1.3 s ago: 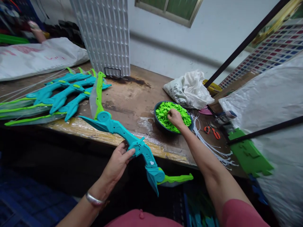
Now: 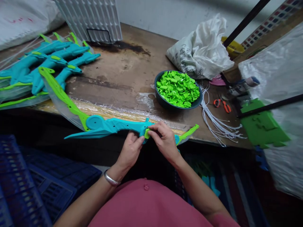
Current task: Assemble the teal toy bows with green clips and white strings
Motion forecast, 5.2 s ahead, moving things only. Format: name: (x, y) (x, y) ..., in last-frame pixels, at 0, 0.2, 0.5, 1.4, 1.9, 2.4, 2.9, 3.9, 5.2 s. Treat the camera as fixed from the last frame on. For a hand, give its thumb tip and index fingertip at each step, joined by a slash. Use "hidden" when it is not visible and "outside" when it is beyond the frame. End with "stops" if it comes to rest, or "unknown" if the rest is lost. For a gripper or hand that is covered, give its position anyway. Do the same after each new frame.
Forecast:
teal toy bow with green limbs: (143, 129) (144, 130) (143, 131) (149, 132) (140, 137) (142, 140) (143, 144) (145, 149) (136, 157)
green plastic clip: (147, 134) (147, 135) (146, 135) (147, 139) hidden hidden hidden hidden (137, 158)
left hand: (147, 135)/(143, 128) (147, 136)/(143, 129) (148, 139)/(142, 129) (145, 140)/(145, 132) (138, 137)/(137, 125) (139, 139)/(143, 131) (140, 147)/(140, 136) (147, 153)/(143, 143) (132, 143)/(134, 141)
right hand: (150, 131)/(148, 130) (149, 132)/(148, 132) (148, 133)/(146, 133) (146, 136)/(147, 130) (170, 102)/(170, 102) (179, 89)/(177, 90) (146, 146)/(142, 148) (145, 151)/(146, 144) (208, 119)/(210, 120)

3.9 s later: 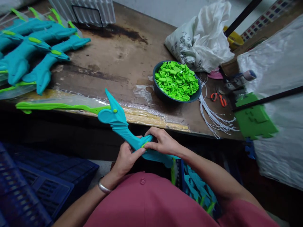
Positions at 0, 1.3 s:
teal toy bow with green limbs: (144, 144) (136, 152)
left hand: (146, 147)/(142, 137) (130, 138)/(133, 136)
right hand: (145, 146)/(145, 138) (206, 113)/(207, 114)

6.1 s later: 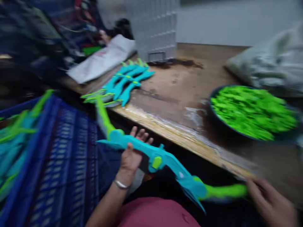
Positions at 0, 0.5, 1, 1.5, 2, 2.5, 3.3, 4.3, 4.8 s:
teal toy bow with green limbs: (157, 158) (175, 185) (173, 199) (115, 189) (118, 183) (123, 175) (176, 217) (186, 216) (184, 213)
green plastic clip: (156, 163) (174, 189) hidden hidden hidden hidden hidden hidden hidden
white string: hidden hidden (209, 181) (124, 185) (122, 182) (118, 180) outside outside outside
left hand: (130, 144)/(136, 129) (122, 142)/(129, 137) (121, 135)/(134, 142) (103, 175)/(124, 187) (109, 170)/(127, 182) (109, 165)/(131, 175) (143, 153)/(151, 148) (151, 156)/(155, 162) (152, 152)/(153, 161)

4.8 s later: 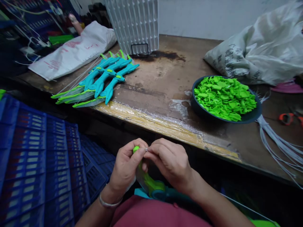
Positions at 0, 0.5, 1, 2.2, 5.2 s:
white string: (240, 204) (241, 204) (243, 207) (224, 193) hidden
right hand: (147, 154)/(148, 156) (149, 155)/(147, 160) (151, 150)/(150, 154) (153, 151)/(151, 154) unknown

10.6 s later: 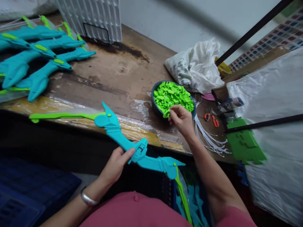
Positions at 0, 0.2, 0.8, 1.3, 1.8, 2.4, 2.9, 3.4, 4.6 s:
teal toy bow with green limbs: (139, 151) (141, 151) (141, 155) (141, 155) (142, 157) (141, 159) (141, 160) (140, 160) (135, 170)
green plastic clip: (167, 114) (144, 145) (140, 157) (151, 154) (142, 161) (141, 161) (141, 161) (140, 162) hidden
left hand: (136, 147)/(140, 142) (137, 150)/(139, 142) (140, 156)/(140, 146) (139, 157)/(139, 147) (140, 162)/(141, 150) (143, 166)/(142, 153) (142, 166)/(141, 151) (141, 165)/(140, 153) (133, 161)/(134, 156)
right hand: (170, 110)/(167, 111) (148, 144)/(146, 144) (141, 160)/(137, 147) (152, 156)/(152, 148) (144, 158)/(143, 158) (144, 158)/(143, 156) (144, 157)/(145, 156) (141, 160)/(143, 148) (179, 111)/(175, 110)

